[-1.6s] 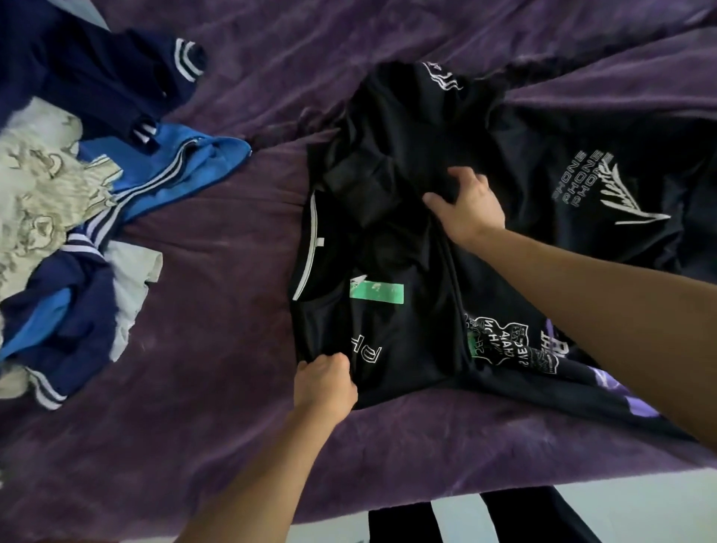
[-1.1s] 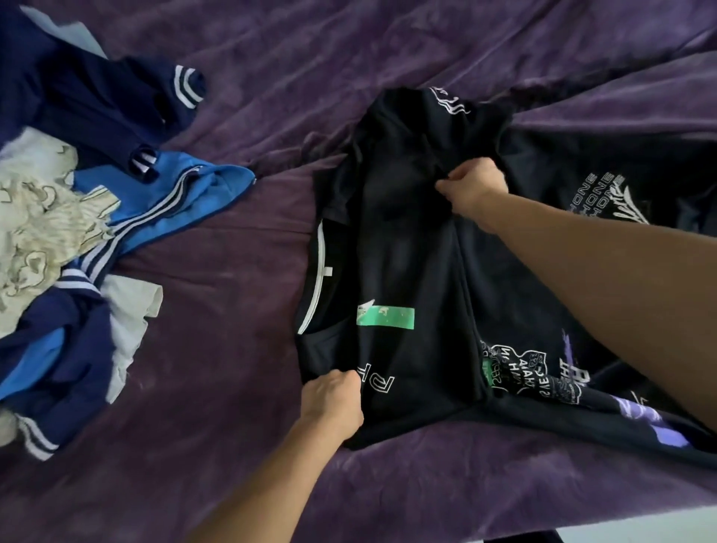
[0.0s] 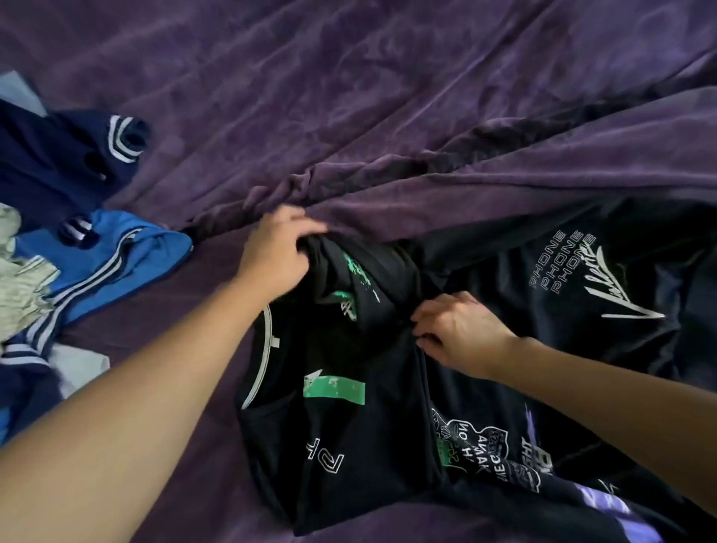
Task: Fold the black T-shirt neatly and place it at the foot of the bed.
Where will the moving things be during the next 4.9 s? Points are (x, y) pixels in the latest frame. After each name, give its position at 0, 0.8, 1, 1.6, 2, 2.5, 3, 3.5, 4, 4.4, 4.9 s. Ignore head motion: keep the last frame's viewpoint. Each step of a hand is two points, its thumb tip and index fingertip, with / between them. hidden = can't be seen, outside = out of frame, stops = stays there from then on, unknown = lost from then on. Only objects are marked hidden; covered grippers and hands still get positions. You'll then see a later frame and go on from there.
black printed T-shirt: (493, 375) (460, 365) (469, 351) (473, 351) (472, 370) (487, 346) (474, 373) (466, 387) (484, 375) (484, 363) (491, 452)
left hand: (295, 247)/(320, 215) (297, 260)/(298, 235) (355, 287)/(365, 259) (239, 266)/(250, 254) (277, 283)/(264, 273) (287, 254)/(284, 245) (335, 335)/(329, 353) (292, 406)/(288, 392) (334, 288)/(339, 265) (336, 256)/(336, 212) (293, 468)/(311, 434)
right hand: (414, 335)/(411, 330) (437, 105)/(438, 108) (551, 28)/(553, 26) (387, 377)/(375, 371) (403, 418)/(381, 384) (402, 316)/(408, 319) (405, 396)/(415, 420) (384, 438)/(386, 406) (541, 264)/(542, 227) (639, 225)/(642, 200) outside

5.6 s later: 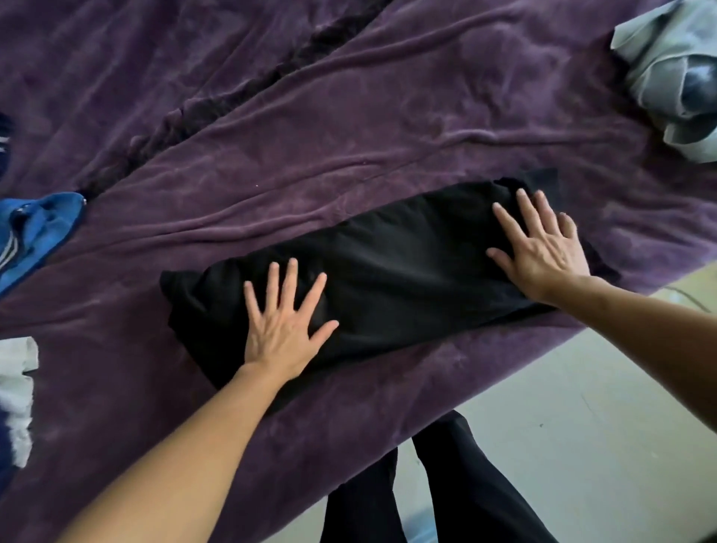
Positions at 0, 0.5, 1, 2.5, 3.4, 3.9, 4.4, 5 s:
black printed T-shirt: (392, 280) (399, 273) (310, 319) (221, 342) (237, 356) (437, 400) outside outside
left hand: (333, 323)/(318, 276) (333, 328)/(306, 284) (260, 344)/(249, 309) (240, 304)/(245, 267) (259, 289)/(310, 254) (367, 317)/(385, 302) outside outside
right hand: (492, 250)/(501, 207) (520, 228)/(534, 231) (344, 312)/(352, 276) (260, 369)/(265, 323) (280, 360)/(320, 339) (450, 385)/(489, 368) outside outside

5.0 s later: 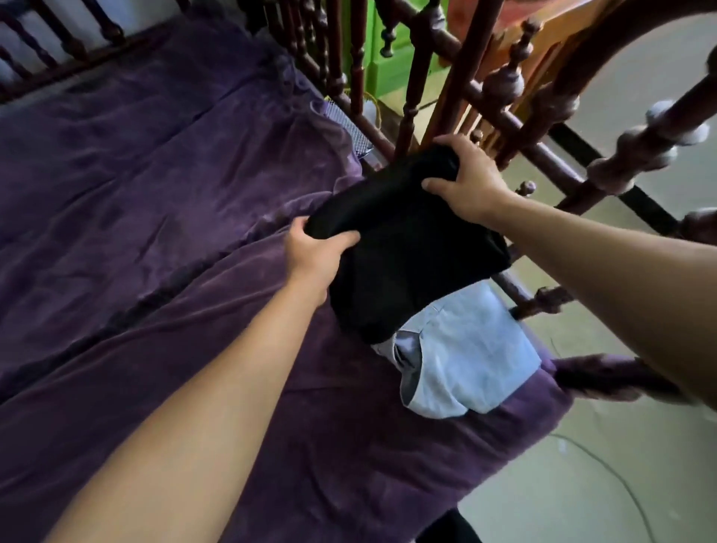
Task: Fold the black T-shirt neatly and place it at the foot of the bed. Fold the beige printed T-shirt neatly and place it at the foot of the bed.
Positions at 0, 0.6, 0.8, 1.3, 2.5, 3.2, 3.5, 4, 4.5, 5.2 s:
black printed T-shirt: (403, 246) (372, 246) (372, 245) (385, 244) stops
beige letter-printed shirt: outside outside outside outside outside outside outside outside outside (50, 457)
left hand: (359, 231)/(328, 218) (379, 295)/(362, 269) (381, 295)/(367, 268) (346, 356)/(339, 349) outside outside outside outside unknown
right hand: (425, 183)/(433, 141) (389, 241)/(385, 216) (394, 244)/(393, 215) (391, 295)/(389, 284) outside outside outside outside unknown

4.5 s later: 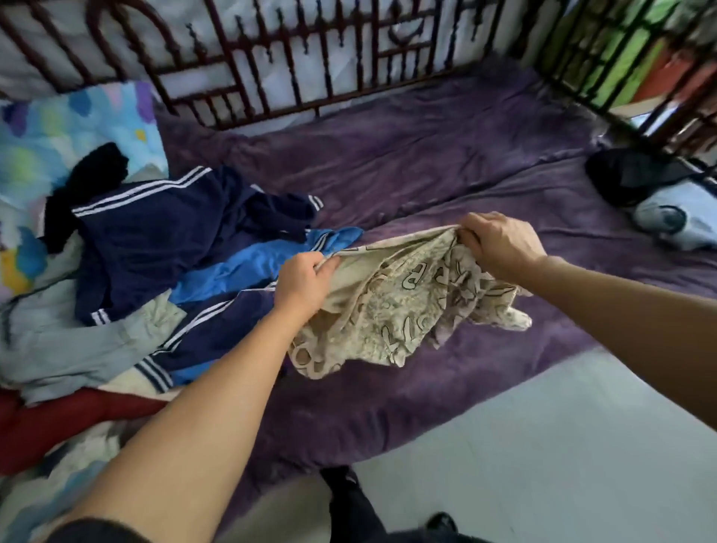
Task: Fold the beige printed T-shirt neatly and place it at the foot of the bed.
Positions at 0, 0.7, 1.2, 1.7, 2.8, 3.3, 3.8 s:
beige letter-printed shirt: (403, 302) (524, 170) (548, 96) (535, 131) (483, 256) (514, 241) (496, 251)
left hand: (340, 256)/(314, 278) (400, 92)/(397, 112) outside (442, 105)/(442, 122) (520, 299)/(498, 293) (550, 293)/(537, 294) (476, 345)/(462, 320)
right hand: (462, 230)/(466, 229) (659, 59)/(657, 71) outside (593, 109)/(589, 115) (558, 278)/(555, 268) (613, 245)/(610, 234) (539, 311)/(523, 302)

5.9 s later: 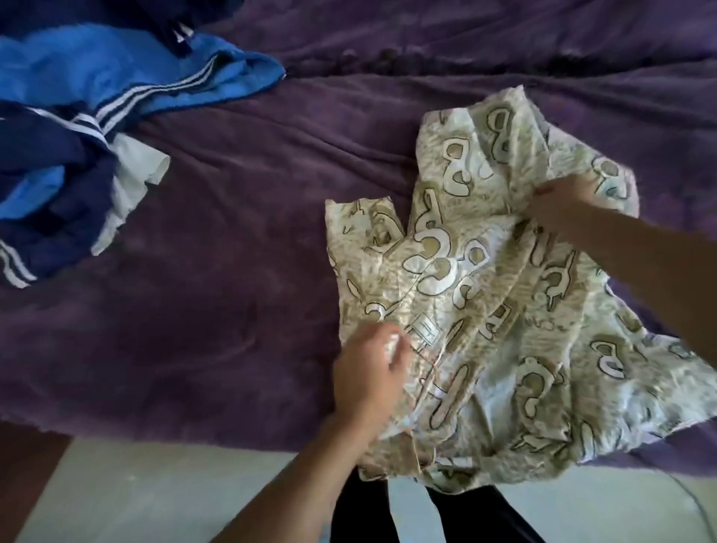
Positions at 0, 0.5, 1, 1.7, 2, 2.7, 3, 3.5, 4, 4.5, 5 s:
beige letter-printed shirt: (493, 313) (480, 308) (443, 281) (450, 273) (449, 271) (433, 276) (438, 272) (432, 267) (440, 274) (437, 286) (408, 282)
left hand: (409, 335)/(403, 330) (341, 261)/(334, 284) (287, 290)/(260, 269) (528, 377)/(527, 370) (416, 326)/(424, 334) (440, 361)/(424, 379) (436, 353)/(417, 385) (409, 370)/(404, 382) (434, 467)/(430, 414) (424, 469)/(428, 455) (251, 309)/(223, 310)

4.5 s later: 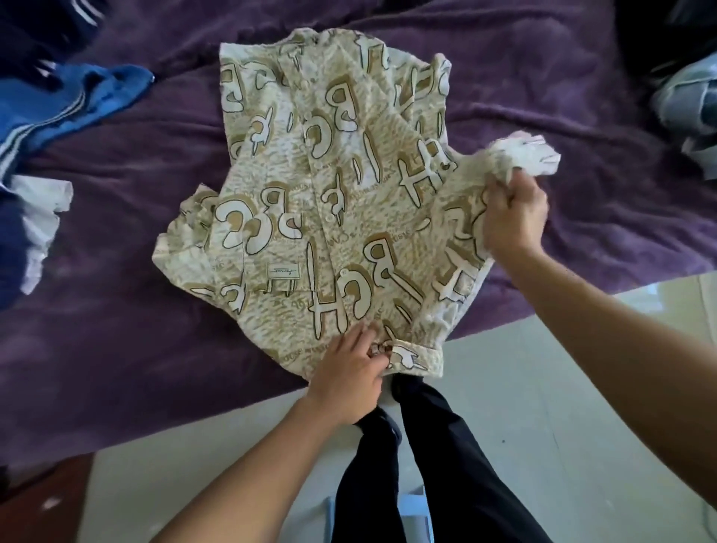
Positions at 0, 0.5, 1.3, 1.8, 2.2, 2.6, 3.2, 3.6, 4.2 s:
beige letter-printed shirt: (342, 213) (325, 224) (347, 220) (353, 221) (353, 176) (352, 180) (355, 238) (356, 248) (362, 296)
left hand: (378, 368)/(383, 359) (183, 284)/(161, 298) (318, 341)/(326, 310) (267, 161)/(257, 166) (230, 37)/(231, 25) (265, 72)/(261, 60) (255, 168)/(260, 168) (281, 151)/(283, 134) (253, 338)/(276, 328)
right hand: (497, 185)/(488, 190) (403, 321)/(388, 295) (405, 310)/(405, 270) (415, 135)/(420, 146) (441, 39)/(446, 37) (414, 60)/(423, 56) (428, 158)/(425, 158) (422, 146)/(419, 130) (453, 320)/(445, 304)

